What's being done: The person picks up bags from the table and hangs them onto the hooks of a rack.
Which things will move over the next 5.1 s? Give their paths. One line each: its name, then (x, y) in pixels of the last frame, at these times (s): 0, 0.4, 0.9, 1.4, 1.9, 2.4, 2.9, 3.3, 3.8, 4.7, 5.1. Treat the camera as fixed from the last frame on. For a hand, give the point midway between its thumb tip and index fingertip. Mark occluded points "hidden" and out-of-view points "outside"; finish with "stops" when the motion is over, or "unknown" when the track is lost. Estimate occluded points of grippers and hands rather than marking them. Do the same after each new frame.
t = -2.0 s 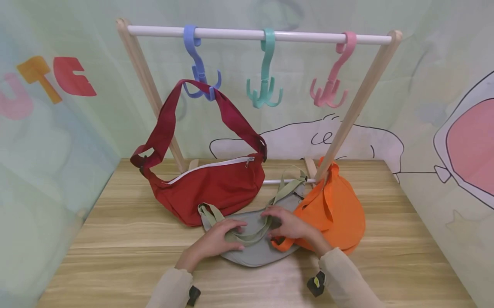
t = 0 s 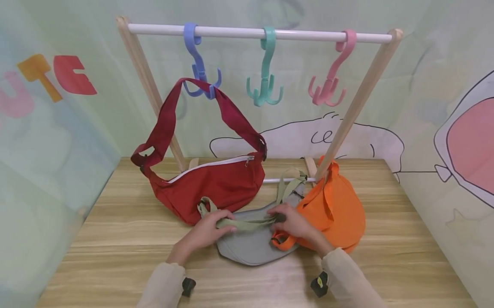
left hand: (227, 225) (226, 219) (226, 215) (225, 210) (225, 207) (225, 203) (224, 199) (225, 196) (225, 191) (225, 176) (226, 172)
right hand: (260, 218) (263, 212) (264, 208) (265, 204) (266, 200) (266, 198) (266, 196) (267, 193) (269, 187) (273, 177) (273, 173)

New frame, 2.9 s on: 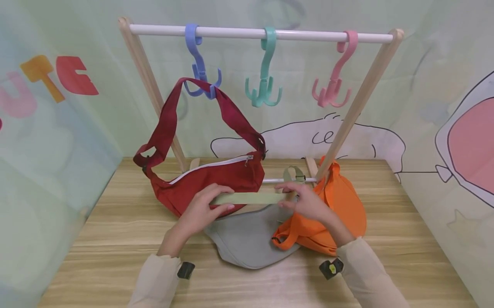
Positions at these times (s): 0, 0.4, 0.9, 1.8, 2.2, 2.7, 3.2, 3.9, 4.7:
left hand: (225, 199) (226, 196) (226, 190) (226, 176) (226, 172) (227, 167) (227, 164) (226, 163) (221, 161)
right hand: (267, 196) (268, 192) (270, 187) (274, 177) (274, 173) (275, 169) (277, 168) (278, 170) (286, 172)

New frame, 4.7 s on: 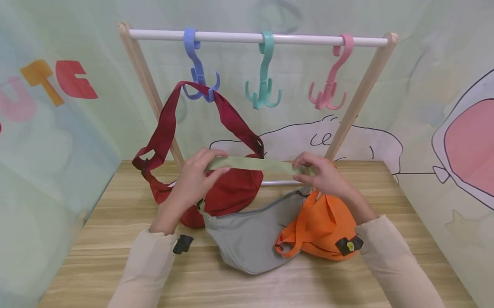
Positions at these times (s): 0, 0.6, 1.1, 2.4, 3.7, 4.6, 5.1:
gray waist bag with green strap: (252, 240) (252, 237) (252, 235) (251, 228) (250, 213) (249, 202) (249, 201)
left hand: (220, 163) (219, 157) (220, 155) (222, 148) (223, 139) (223, 134) (223, 129)
right hand: (285, 174) (286, 165) (286, 159) (285, 150) (286, 139) (289, 132) (289, 126)

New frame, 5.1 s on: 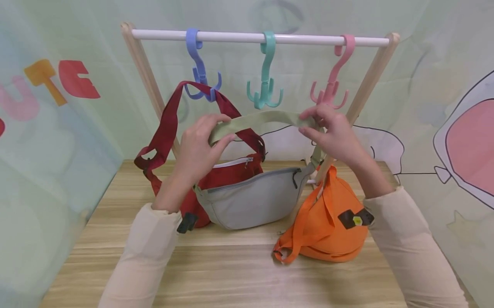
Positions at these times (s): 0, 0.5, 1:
left hand: (225, 129) (226, 124) (226, 116)
right hand: (290, 126) (292, 119) (292, 113)

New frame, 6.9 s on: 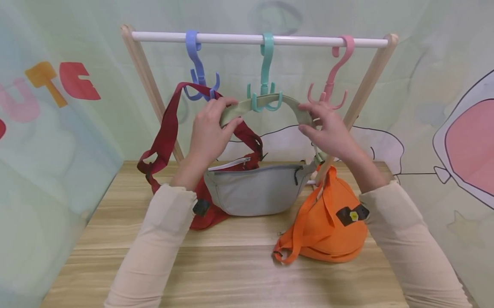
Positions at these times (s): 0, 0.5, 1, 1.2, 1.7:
left hand: (232, 111) (232, 114) (232, 117) (232, 118) (232, 122)
right hand: (288, 118) (286, 122) (285, 126) (284, 127) (285, 130)

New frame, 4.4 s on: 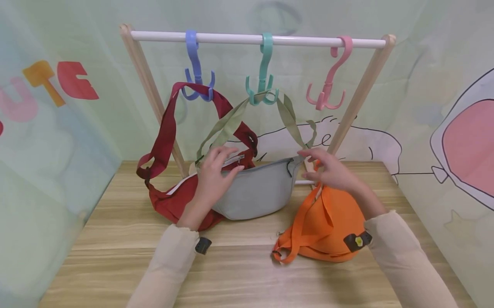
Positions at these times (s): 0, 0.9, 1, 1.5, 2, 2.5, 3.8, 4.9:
left hand: (232, 159) (243, 176) (245, 178) (255, 192) (266, 208) (279, 226) (284, 243) (281, 242)
right hand: (290, 165) (293, 185) (294, 187) (297, 196) (298, 206) (296, 217) (292, 226) (290, 225)

